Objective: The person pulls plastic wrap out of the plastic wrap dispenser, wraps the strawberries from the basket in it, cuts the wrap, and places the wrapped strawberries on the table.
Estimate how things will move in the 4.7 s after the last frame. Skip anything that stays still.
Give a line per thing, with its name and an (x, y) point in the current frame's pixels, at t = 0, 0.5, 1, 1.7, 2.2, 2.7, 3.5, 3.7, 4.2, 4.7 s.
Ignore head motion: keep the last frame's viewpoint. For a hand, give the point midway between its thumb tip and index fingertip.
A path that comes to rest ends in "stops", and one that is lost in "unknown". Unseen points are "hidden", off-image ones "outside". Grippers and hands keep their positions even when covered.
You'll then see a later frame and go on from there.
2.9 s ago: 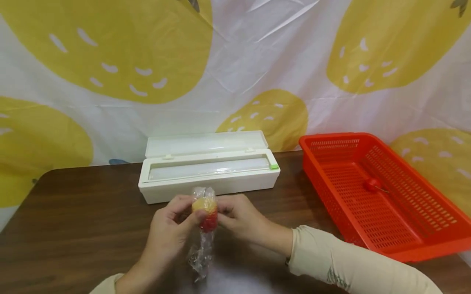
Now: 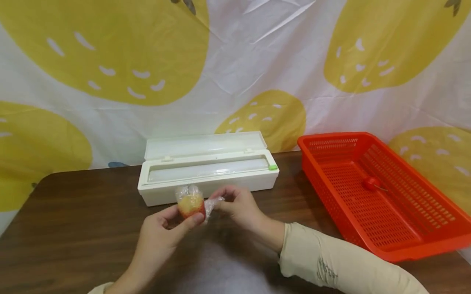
red and yellow strawberry in plastic wrap: (191, 205) (202, 216) (200, 216) (206, 226) (209, 228) (208, 235) (191, 236) (161, 237) (94, 241) (100, 240)
left hand: (198, 204) (208, 216) (200, 211) (212, 232) (210, 223) (209, 229) (189, 226) (159, 225) (94, 227) (101, 229)

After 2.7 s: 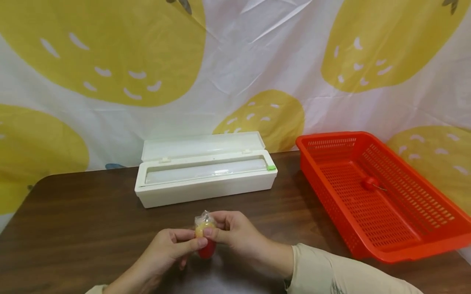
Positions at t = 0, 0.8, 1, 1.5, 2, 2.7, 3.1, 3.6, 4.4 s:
red and yellow strawberry in plastic wrap: (205, 237) (189, 238) (159, 239) (91, 243) (97, 243) (98, 243) (98, 242) (101, 253) (101, 253)
left hand: (207, 231) (187, 228) (157, 227) (91, 230) (98, 232) (98, 231) (98, 230) (129, 205) (161, 179)
right hand: (200, 220) (210, 221) (216, 219) (221, 218) (221, 222) (222, 224) (224, 222) (225, 223) (231, 218)

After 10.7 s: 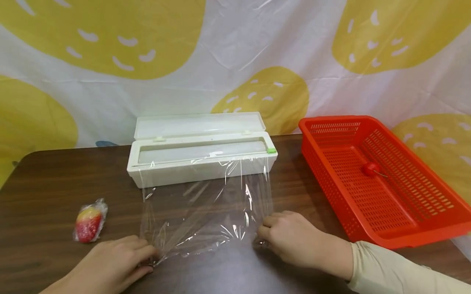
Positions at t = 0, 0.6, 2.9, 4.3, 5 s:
small red strawberry: (371, 169) (371, 169) hidden (210, 241) (212, 232)
left hand: (158, 255) (169, 246) (165, 215) (208, 231) (211, 225)

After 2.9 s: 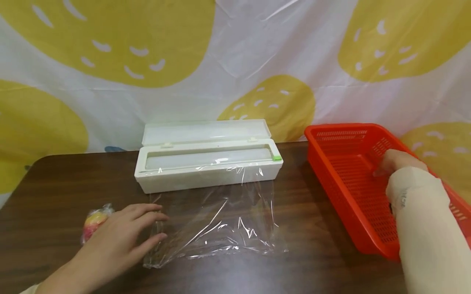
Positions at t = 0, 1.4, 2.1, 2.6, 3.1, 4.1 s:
clear plastic wrap sheet: (215, 219) (215, 219) (213, 208) stops
left hand: (171, 221) (213, 238) stops

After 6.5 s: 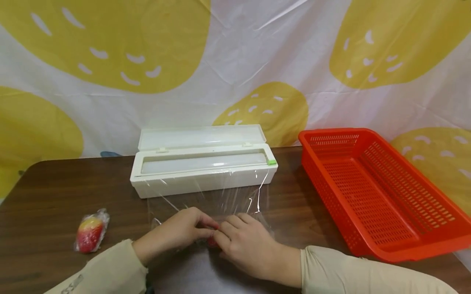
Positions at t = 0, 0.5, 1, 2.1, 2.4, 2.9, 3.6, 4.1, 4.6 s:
small red strawberry: (213, 238) (216, 230) (218, 225) (214, 225) (214, 223) (215, 220) (217, 213) (217, 212) (219, 209)
clear plastic wrap sheet: (209, 199) (208, 197) (207, 195) (207, 196) (208, 197) (210, 193) (212, 193) (212, 193) (213, 188)
left hand: (218, 226) (214, 222) (214, 223) (212, 227) (212, 226) (212, 217) (210, 210) (211, 210) (215, 206)
right hand: (215, 234) (215, 227) (217, 215) (215, 223) (216, 228) (217, 217) (217, 213) (219, 211) (220, 204)

